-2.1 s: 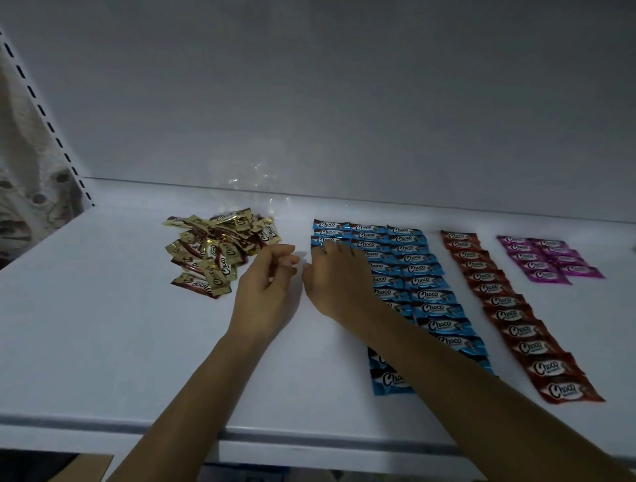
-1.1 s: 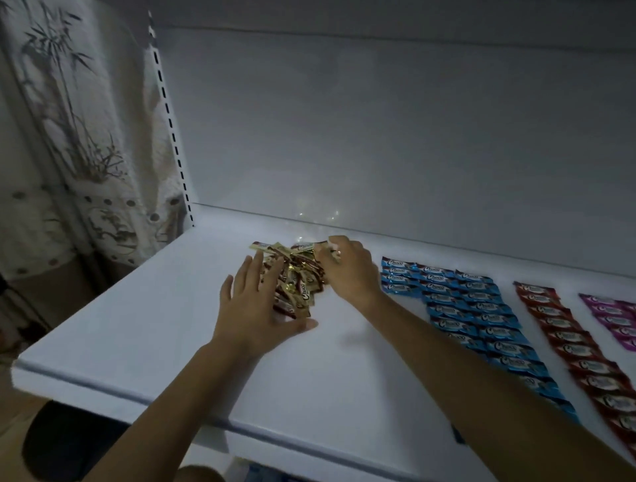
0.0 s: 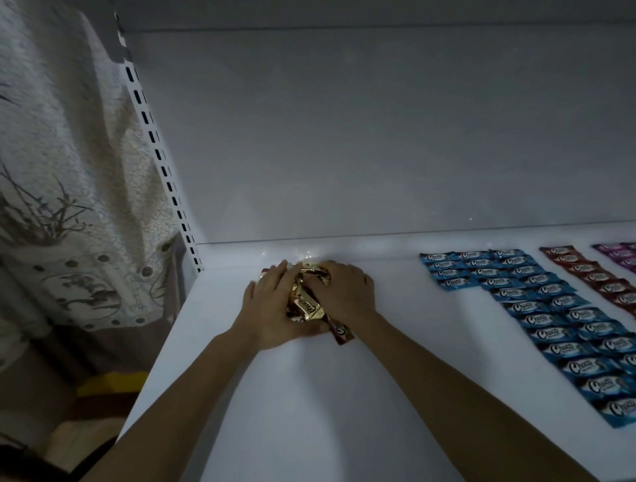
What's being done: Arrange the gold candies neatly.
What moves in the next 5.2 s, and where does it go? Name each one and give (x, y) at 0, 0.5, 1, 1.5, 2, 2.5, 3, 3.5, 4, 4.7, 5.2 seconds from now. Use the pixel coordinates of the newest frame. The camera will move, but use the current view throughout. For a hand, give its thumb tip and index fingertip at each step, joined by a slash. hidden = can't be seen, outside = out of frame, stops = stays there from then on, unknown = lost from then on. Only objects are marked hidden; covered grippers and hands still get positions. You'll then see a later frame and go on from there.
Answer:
pile of gold candies: (308, 296) (315, 299) (322, 309) (302, 303) (288, 304) (294, 299) stops
handful of gold candies: hidden hidden hidden (280, 269) (263, 266) (298, 269) (363, 285) (366, 287) (358, 283) (355, 296) (353, 296)
gold Choco candy: hidden hidden hidden hidden hidden hidden (408, 310) (392, 300) (385, 259) (393, 260) (393, 260)
gold Choco candy: hidden hidden hidden hidden hidden hidden hidden hidden (380, 271) (404, 304) (356, 268)
left hand: (330, 331)/(300, 260) (363, 335)/(346, 274) (323, 275)/(327, 275) (267, 250)/(278, 260) (246, 250)/(258, 264) (312, 248)/(320, 259) (376, 273)/(385, 275) (374, 273)/(382, 279) (367, 273)/(379, 271) (366, 282)/(373, 272) (368, 279)/(374, 273)
right hand: (308, 274)/(315, 269) (349, 288)/(337, 293) (347, 302)/(341, 286) (321, 263)/(317, 277) (285, 304)/(307, 272) (325, 267)/(328, 272) (439, 314)/(418, 308) (399, 308)/(391, 295) (388, 261)/(384, 254) (421, 293)/(415, 281) (357, 289)/(349, 278)

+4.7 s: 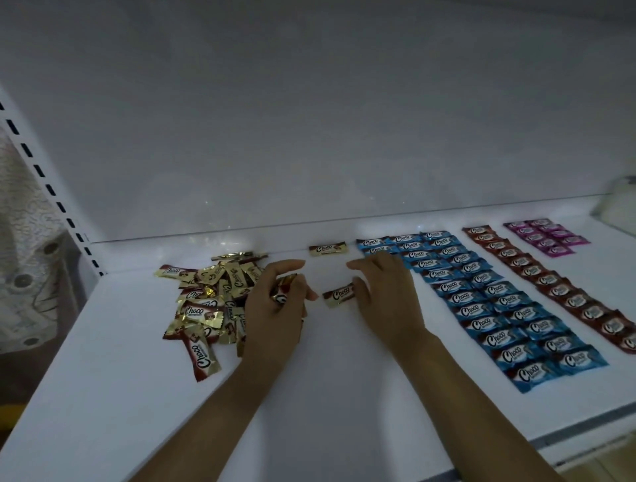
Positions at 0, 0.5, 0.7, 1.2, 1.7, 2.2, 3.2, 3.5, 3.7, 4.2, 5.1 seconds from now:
handful of gold candies: (285, 292) (282, 293) (283, 291) (285, 284) (303, 290) (274, 275) (282, 273) (263, 267) (254, 264) (245, 261) (291, 292)
gold Choco candy: (340, 294) (289, 260) (288, 252) stops
gold Choco candy: hidden hidden hidden hidden (330, 260) (319, 256) (317, 274) (328, 296) (314, 287) (282, 265) (291, 261)
left hand: (298, 276)/(304, 265) (298, 273)/(304, 266) (303, 271)/(298, 262) (278, 260)/(294, 257) (330, 283)/(323, 272) (283, 273)/(298, 273) (292, 262)/(303, 284) (271, 257)/(286, 263) (263, 250)/(279, 260) (250, 251)/(269, 269) (321, 281)/(319, 291)
right hand: (356, 281)/(350, 269) (291, 282)/(282, 270) (284, 280)/(275, 257) (292, 291)/(288, 288) (327, 258)/(332, 270) (336, 259)/(335, 253) (331, 263)/(330, 257) (336, 281)/(335, 278) (304, 296)/(314, 301) (298, 290)/(289, 283) (317, 254)/(316, 270)

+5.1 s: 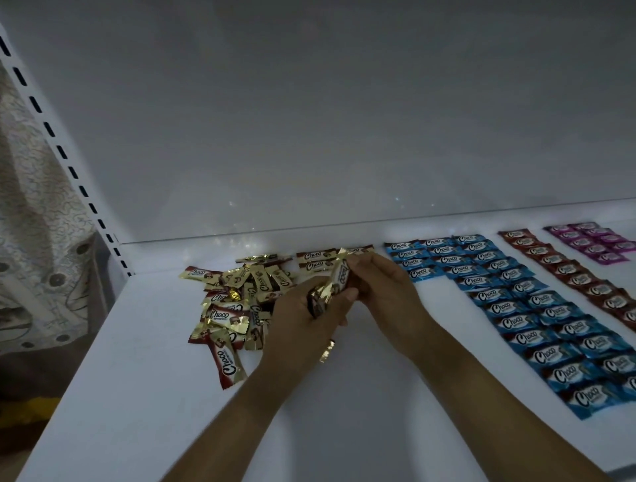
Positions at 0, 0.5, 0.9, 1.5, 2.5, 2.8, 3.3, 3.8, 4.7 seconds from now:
handful of gold candies: (320, 298) (301, 293) (295, 289) (301, 287) hidden hidden hidden hidden hidden
gold Choco candy: (338, 273) (368, 287) (360, 304) (354, 272) (358, 262) stops
gold Choco candy: hidden hidden hidden hidden (332, 280) (351, 269) (343, 300) (317, 285) (326, 277)
left hand: (353, 287)/(350, 298) (318, 275)/(328, 273) (310, 268)/(322, 270) (312, 281)/(313, 268) (336, 281)/(316, 243) (341, 285)/(336, 268) (275, 258)/(307, 303) (275, 253)/(298, 274) (292, 318)/(274, 301)
right hand: (347, 258)/(346, 275) (367, 272)/(352, 266) (358, 309)/(357, 302) (360, 293)/(362, 283) (357, 258)/(344, 275) (367, 263)/(360, 268) (354, 287)/(361, 276) (331, 297)/(325, 295) (327, 299)/(311, 294)

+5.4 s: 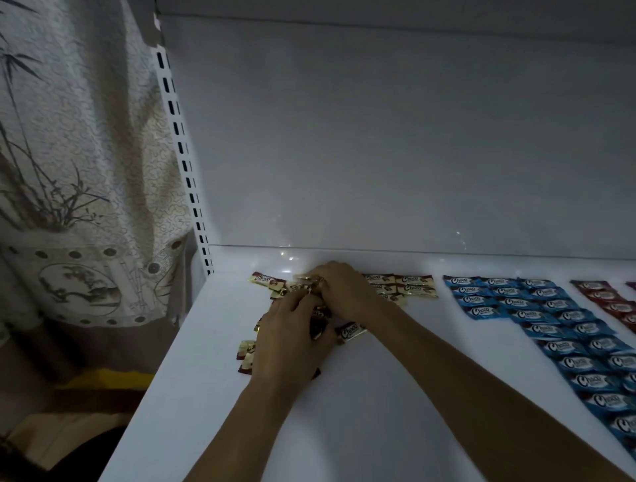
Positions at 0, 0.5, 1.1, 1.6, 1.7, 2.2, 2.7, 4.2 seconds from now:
pile of gold candies: (293, 318) (307, 332) (306, 336) (305, 320) (306, 317) (306, 332) (310, 339) (314, 338)
left hand: (328, 326)/(321, 310) (314, 313)/(312, 303) (308, 287)/(319, 285) (318, 348)/(306, 321) (309, 341)/(301, 326) (283, 306)/(278, 333) (331, 402)/(287, 336) (250, 324)/(242, 319)
right hand: (320, 282)/(310, 277) (350, 307)/(346, 306) (352, 314)/(341, 310) (348, 316)/(340, 312) (343, 318)/(336, 313) (336, 322)/(334, 314) (342, 323)/(336, 324) (255, 377)/(257, 379)

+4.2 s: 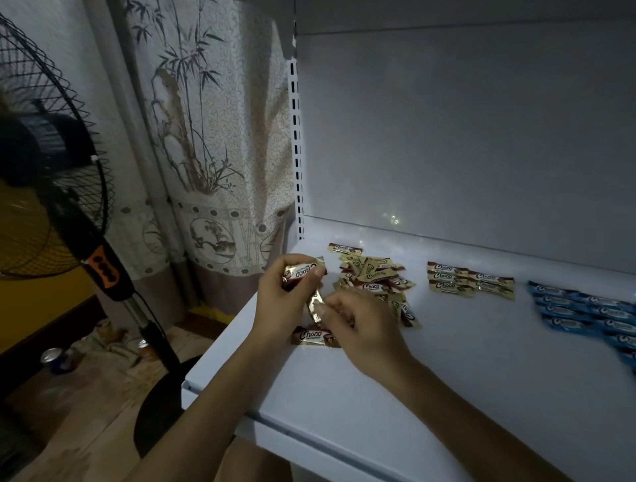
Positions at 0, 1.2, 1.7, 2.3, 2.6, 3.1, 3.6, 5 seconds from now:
small bunch of gold candies: (303, 278) (416, 311) (403, 305) (414, 322) (413, 323) (415, 323) (431, 324) (411, 327)
gold Choco candy: hidden hidden (464, 340) (471, 320) (484, 306) (502, 301) hidden (499, 300)
gold Choco candy: hidden hidden (414, 272) (438, 294) (439, 294) (439, 294) (452, 301) (455, 322)
left hand: (320, 268)/(315, 263) (424, 269)/(423, 283) (412, 278)/(411, 290) (426, 291)/(435, 301) (427, 292)/(438, 299) (428, 291)/(437, 296) (449, 301)/(457, 298) (421, 303)/(420, 276)
right hand: (316, 303)/(318, 310) (432, 341)/(440, 333) (448, 329)/(436, 309) (469, 329)/(468, 317) (474, 314)/(487, 293) (474, 310)/(493, 290) (487, 293)/(479, 279) (475, 317)/(466, 318)

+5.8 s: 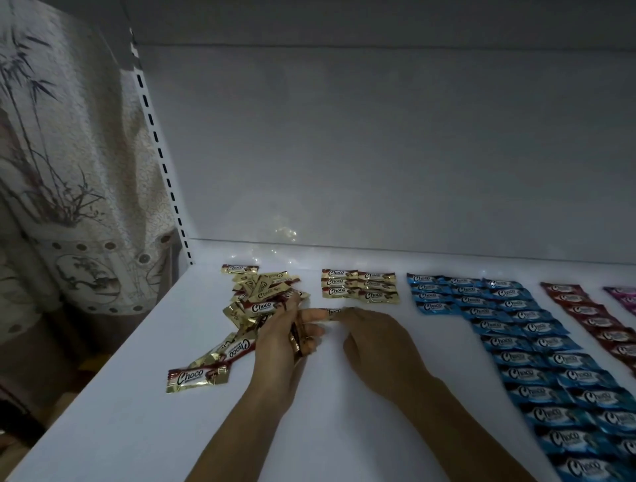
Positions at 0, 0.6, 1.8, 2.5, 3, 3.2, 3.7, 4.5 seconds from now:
small bunch of gold candies: (297, 336) (304, 333) (299, 345) (317, 341) (329, 328) (332, 331) (303, 316) (313, 318)
gold Choco candy: (337, 314) (339, 301) stops
gold Choco candy: hidden hidden (349, 316) (332, 326) (357, 326) (348, 320) (339, 318) (377, 327)
left hand: (296, 299)/(310, 292) (295, 299)/(315, 288) (289, 307)/(312, 318) (308, 289)/(337, 298) (341, 325)/(346, 303) (344, 331)/(346, 331) (326, 313)/(325, 326) (320, 306)/(341, 334)
right hand: (350, 339)/(337, 321) (351, 330)/(342, 311) (354, 313)/(363, 301) (319, 331)/(315, 317) (357, 300)/(345, 309) (349, 311)/(341, 311) (347, 315)/(340, 304) (383, 319)/(378, 309)

